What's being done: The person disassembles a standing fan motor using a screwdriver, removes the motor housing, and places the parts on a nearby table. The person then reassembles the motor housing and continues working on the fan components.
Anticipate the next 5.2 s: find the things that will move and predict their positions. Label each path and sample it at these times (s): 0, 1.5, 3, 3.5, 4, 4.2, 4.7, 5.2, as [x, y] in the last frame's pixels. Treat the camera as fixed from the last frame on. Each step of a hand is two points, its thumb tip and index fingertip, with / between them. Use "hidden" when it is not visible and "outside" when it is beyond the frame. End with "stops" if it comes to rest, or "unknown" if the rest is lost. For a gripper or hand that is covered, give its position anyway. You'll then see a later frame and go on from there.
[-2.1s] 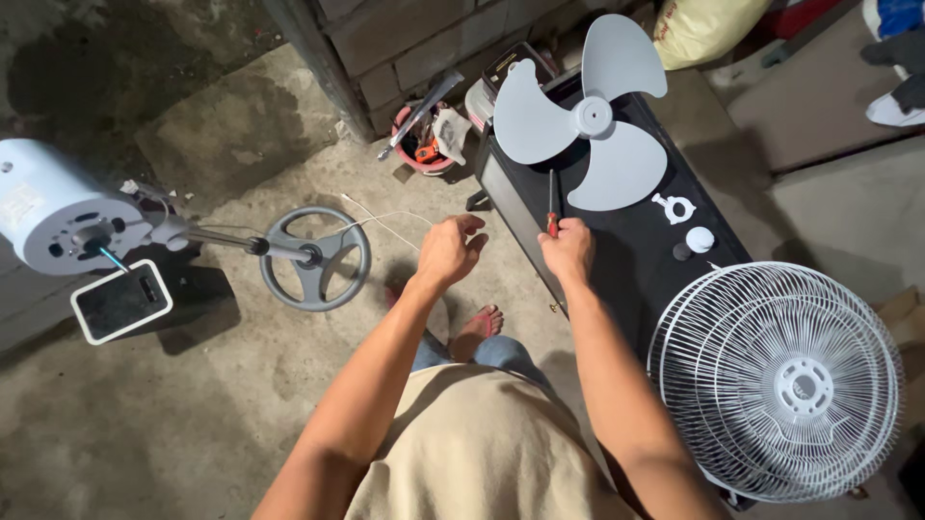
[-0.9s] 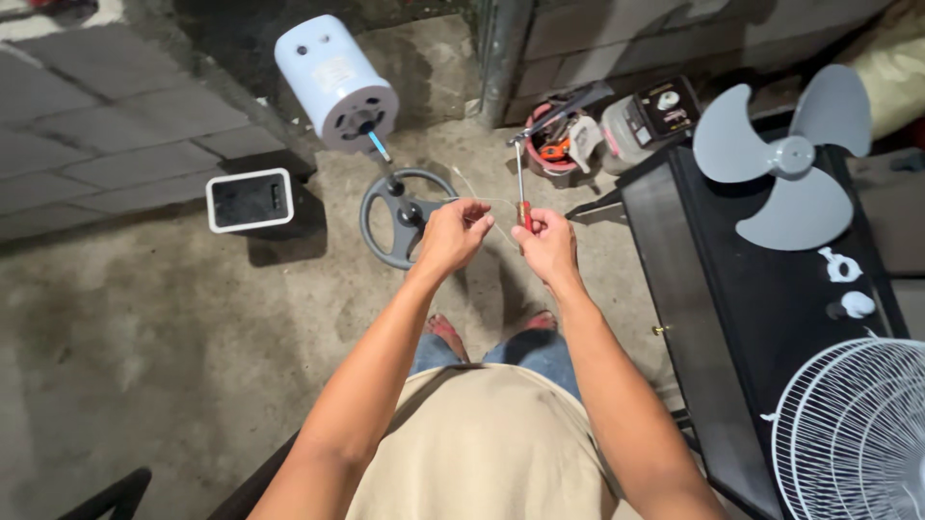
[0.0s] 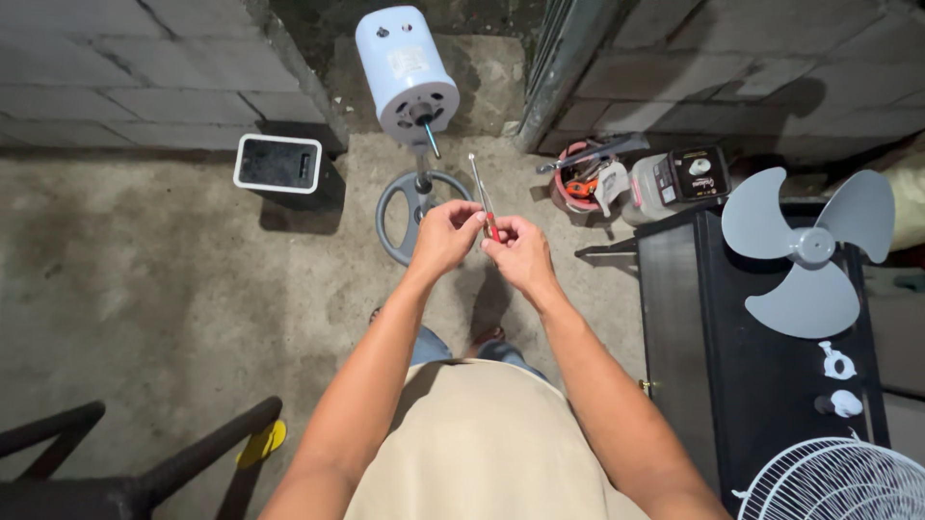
red-handled screwdriver: [488, 214] [436, 189] [430, 185] [432, 183] [434, 175] [436, 172] [436, 180] [436, 180]
left hand: [483, 215]/[481, 211] [409, 146]/[407, 66] [407, 133]/[419, 62] [401, 131]/[418, 62] [394, 124]/[420, 63] stops
right hand: [484, 243]/[489, 226] [435, 213]/[438, 200] [428, 209]/[431, 196] [443, 192]/[429, 192] [436, 180]/[427, 184] [435, 185]/[444, 172] [447, 181]/[432, 190] [450, 179]/[430, 186]

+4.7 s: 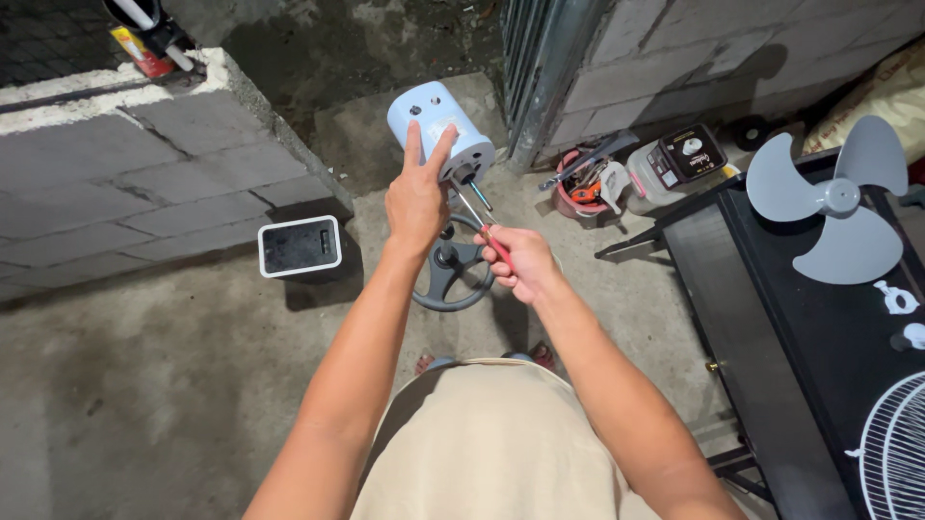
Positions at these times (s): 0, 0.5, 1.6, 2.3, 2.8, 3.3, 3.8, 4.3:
left hand: [433, 190]/[452, 129] [434, 190]/[452, 131] [431, 189]/[449, 128] [434, 194]/[448, 131] [441, 195]/[419, 137] [449, 186]/[458, 199] [444, 187]/[450, 191] [443, 186]/[450, 191]
right hand: [496, 229]/[482, 240] [499, 227]/[481, 238] [490, 228]/[494, 227] [495, 225]/[491, 244] [498, 225]/[488, 233] [494, 229]/[486, 244] [494, 231]/[491, 225] [489, 233]/[492, 220]

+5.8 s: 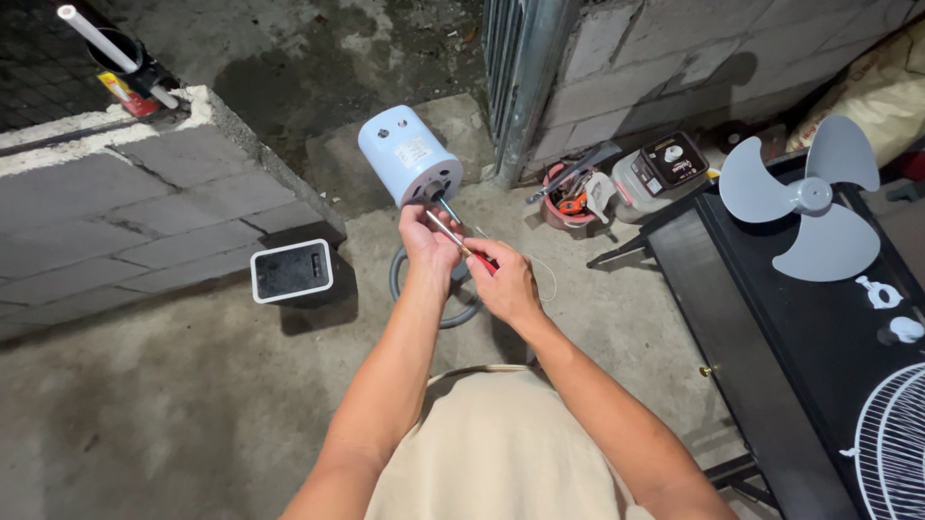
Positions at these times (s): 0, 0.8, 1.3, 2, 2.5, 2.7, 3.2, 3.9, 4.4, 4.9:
red-handled screwdriver: [464, 247] [466, 251] [467, 251] [470, 254] [470, 256] [468, 255] [473, 264] [497, 261] [492, 257] [472, 230]
standing fan with pale blue motor housing: [409, 157] [404, 161] [399, 164] [395, 162] [390, 163] [395, 161] stops
left hand: [421, 203]/[427, 208] [413, 199]/[420, 204] [411, 198]/[415, 210] [408, 195]/[411, 199] [397, 194]/[405, 201] [400, 193]/[405, 199] [403, 201]/[407, 201] [407, 239]/[417, 235] [420, 228]/[431, 228] [437, 197]/[449, 200]
right hand: [471, 260]/[469, 242] [473, 263]/[472, 248] [476, 262]/[475, 249] [477, 263]/[475, 250] [476, 264]/[474, 251] [474, 265]/[473, 251] [482, 267]/[469, 258] [503, 261]/[494, 257] [495, 262]/[490, 253] [472, 233]/[475, 224]

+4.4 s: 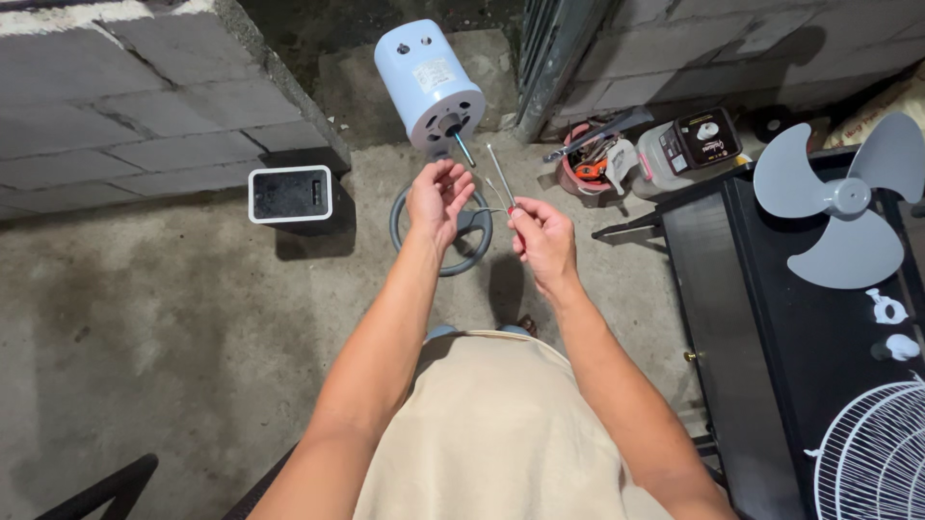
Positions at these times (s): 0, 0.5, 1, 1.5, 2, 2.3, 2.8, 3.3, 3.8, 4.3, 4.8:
red-handled screwdriver: [513, 207] [496, 173] [490, 167] [490, 167] [494, 166] [495, 167] [488, 194] [492, 214] [488, 257] [452, 257] [450, 260]
standing fan with pale blue motor housing: [429, 88] [428, 83] [427, 82] [429, 79] [419, 59] [418, 49] [418, 64] [433, 81] [483, 80] stops
left hand: [439, 162]/[451, 164] [463, 129]/[476, 135] [467, 128]/[477, 135] [470, 127]/[479, 134] [459, 107]/[468, 115] [450, 89]/[458, 86] [452, 111]/[458, 106] [462, 127]/[470, 136] [432, 176]/[452, 180] [430, 252]/[432, 250] [435, 264]/[434, 263]
right hand: [516, 212]/[511, 201] [496, 177]/[500, 167] [491, 170]/[489, 161] [497, 165]/[484, 168] [502, 171]/[493, 166] [503, 171]/[493, 163] [492, 193]/[485, 184] [491, 211]/[487, 213] [481, 249]/[475, 240] [438, 248]/[437, 251] [440, 256]/[439, 257]

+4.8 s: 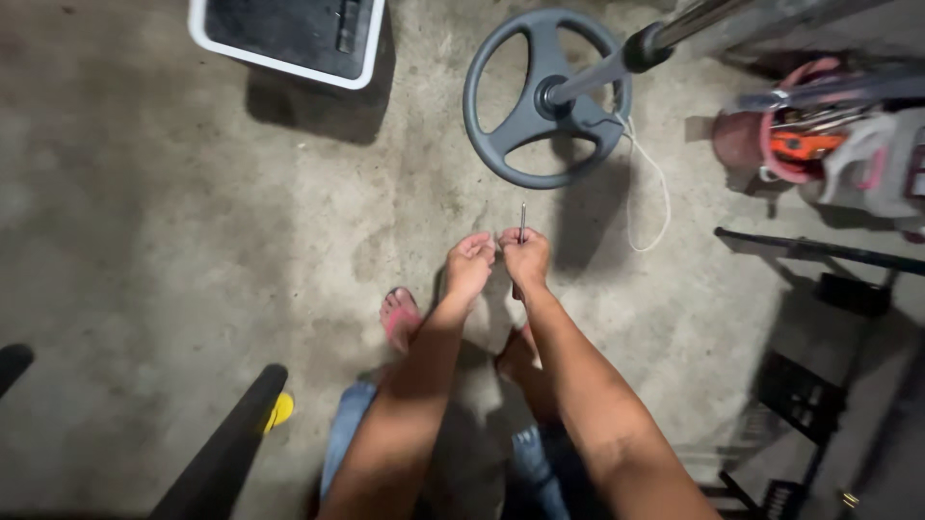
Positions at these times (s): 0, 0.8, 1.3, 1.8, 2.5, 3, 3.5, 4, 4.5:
red-handled screwdriver: [520, 248] [505, 199] [529, 221] [642, 336] outside outside outside outside outside
left hand: [491, 242]/[489, 235] [484, 224]/[486, 232] [500, 220]/[499, 215] [602, 296]/[606, 290] outside outside outside outside outside
right hand: [506, 235]/[504, 235] [496, 199]/[502, 202] [513, 215]/[517, 217] [620, 316]/[618, 309] outside outside outside outside outside

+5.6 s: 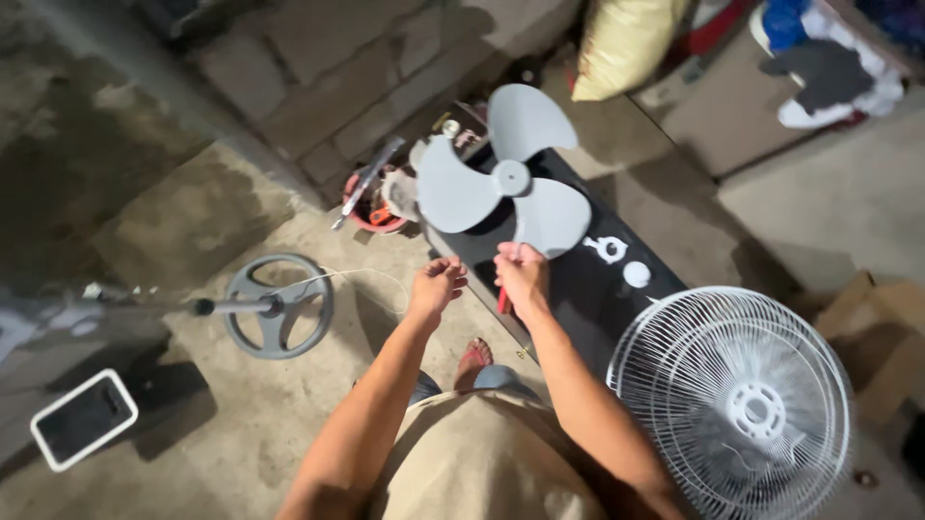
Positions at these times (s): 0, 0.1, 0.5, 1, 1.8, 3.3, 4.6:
red-handled screwdriver: [510, 270] [466, 271] [306, 317] [132, 342] [32, 356] outside [5, 340]
standing fan with pale blue motor housing: [29, 321] [29, 321] [29, 321] [29, 321] outside outside outside
left hand: [456, 265]/[460, 264] [419, 270]/[424, 267] [246, 311]/[253, 304] [79, 348]/[98, 338] outside/[6, 323] outside/[9, 323] outside/[7, 330]
right hand: [499, 258]/[500, 248] [453, 267]/[453, 256] [290, 314]/[296, 299] [114, 339]/[126, 332] [21, 363]/[34, 351] outside [1, 342]/[17, 343]

